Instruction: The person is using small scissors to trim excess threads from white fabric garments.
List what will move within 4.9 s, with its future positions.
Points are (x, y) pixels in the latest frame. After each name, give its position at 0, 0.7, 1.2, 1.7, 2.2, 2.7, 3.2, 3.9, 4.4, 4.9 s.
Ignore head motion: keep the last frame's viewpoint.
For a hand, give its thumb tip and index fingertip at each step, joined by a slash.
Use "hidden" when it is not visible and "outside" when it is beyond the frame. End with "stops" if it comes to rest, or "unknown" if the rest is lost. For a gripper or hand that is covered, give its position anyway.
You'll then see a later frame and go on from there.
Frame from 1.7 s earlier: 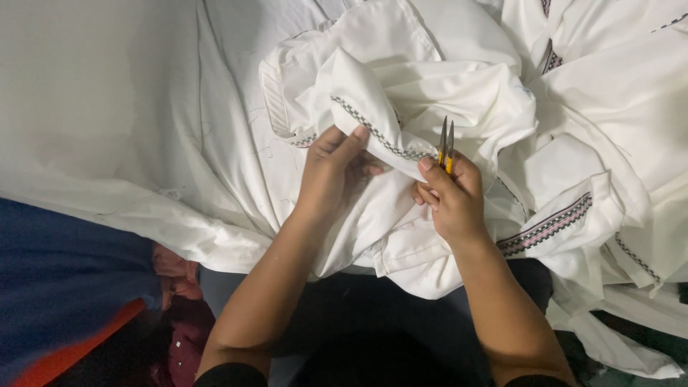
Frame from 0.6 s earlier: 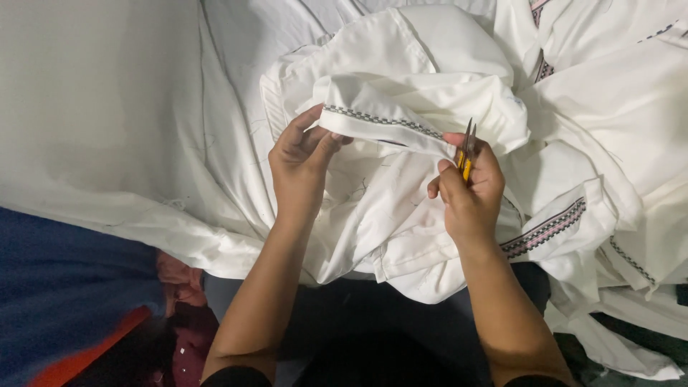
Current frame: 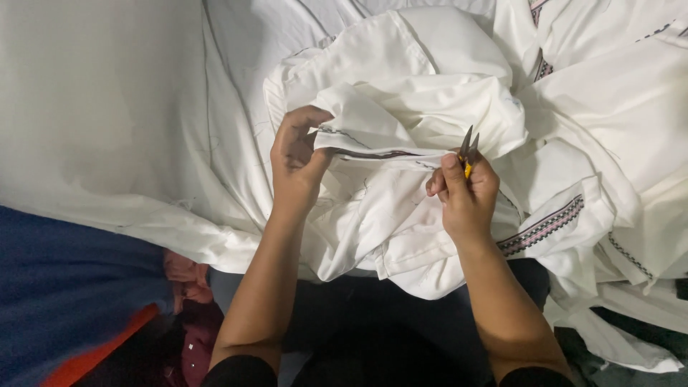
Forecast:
yellow-handled thread snips: (468, 156) (479, 143) (435, 161) (528, 141) (390, 165) (493, 149) (445, 158) (439, 174) (423, 175) (423, 174)
left hand: (329, 148)/(327, 129) (363, 150)/(362, 136) (379, 157)/(381, 140) (354, 154)/(371, 144) (359, 163)/(367, 134) (353, 164)/(361, 137) (389, 191)/(388, 166) (378, 168)/(381, 173) (368, 156)/(373, 164) (397, 182)/(392, 163)
right hand: (452, 155)/(441, 165) (463, 147)/(459, 160) (418, 154)/(435, 144) (504, 132)/(493, 138) (386, 158)/(393, 150) (475, 140)/(471, 139) (437, 153)/(442, 157) (417, 170)/(440, 171) (411, 178)/(419, 162) (406, 175)/(414, 160)

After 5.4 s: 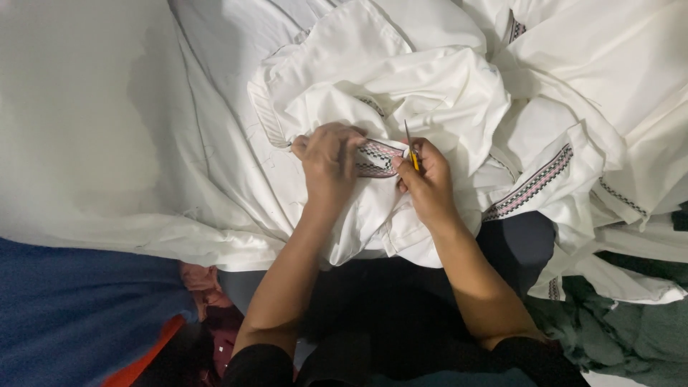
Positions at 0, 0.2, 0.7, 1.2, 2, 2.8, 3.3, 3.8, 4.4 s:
yellow-handled thread snips: (412, 151) (413, 149) (408, 161) (407, 158) (392, 192) (395, 185) (395, 186) (422, 159) (413, 155)
left hand: (365, 132)/(357, 138) (308, 124)/(318, 127) (381, 147)/(376, 146) (387, 156)/(383, 142) (378, 145)/(382, 147) (376, 146)/(384, 155) (307, 117)/(310, 112) (352, 150)/(343, 141) (351, 159)/(361, 147)
right hand: (396, 158)/(398, 145) (398, 157)/(402, 146) (391, 164)/(394, 150) (389, 163)/(397, 145) (399, 182)/(378, 188) (402, 173)/(383, 180) (406, 179)/(381, 185) (403, 163)/(401, 153) (391, 158)/(398, 150)

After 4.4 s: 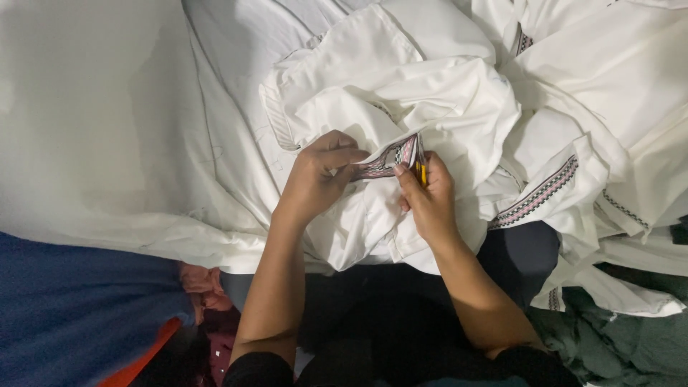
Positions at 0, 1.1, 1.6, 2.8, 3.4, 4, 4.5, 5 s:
yellow-handled thread snips: (421, 163) (431, 159) (437, 138) (449, 123) (451, 125) (453, 125) (446, 124) (440, 126)
white shirt with embroidered trim: (391, 138) (395, 135) (396, 132) (402, 132) (418, 135) (415, 137) stops
left hand: (361, 165)/(372, 154) (340, 148)/(356, 138) (340, 146)/(352, 136) (381, 135)/(368, 118) (397, 138)/(381, 142) (330, 125)/(341, 132) (401, 152)/(401, 156) (382, 150)/(382, 153)
right hand: (400, 165)/(407, 158) (407, 162)/(412, 161) (408, 146)/(423, 124) (423, 130)/(431, 143) (426, 141)/(435, 151) (428, 143)/(437, 153) (422, 141)/(436, 155) (419, 134)/(431, 154)

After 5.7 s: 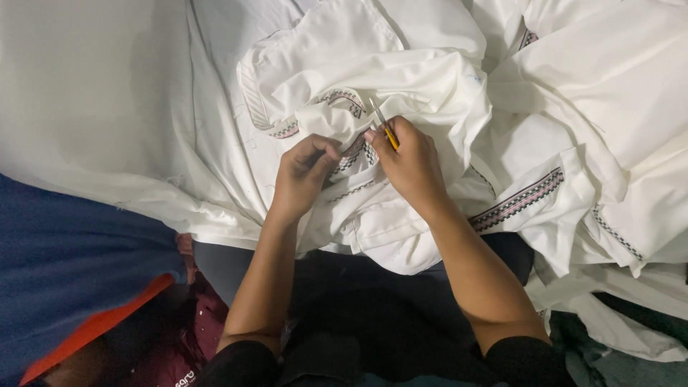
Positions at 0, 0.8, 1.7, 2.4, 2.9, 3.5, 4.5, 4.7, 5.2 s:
yellow-handled thread snips: (386, 127) (389, 123) (361, 151) (361, 150) (370, 160) (360, 156) (354, 148) stops
white shirt with embroidered trim: (368, 132) (365, 129) (362, 125) (359, 123) (362, 125) (355, 123) stops
left hand: (341, 154)/(337, 156) (346, 142)/(348, 137) (330, 134)/(331, 133) (335, 137)/(334, 139) stops
right hand: (369, 133)/(384, 143) (372, 126)/(384, 124) (355, 159)/(368, 148) (341, 156)/(360, 129) (363, 154)/(367, 141) (361, 165)/(363, 145) (357, 158)/(359, 141) stops

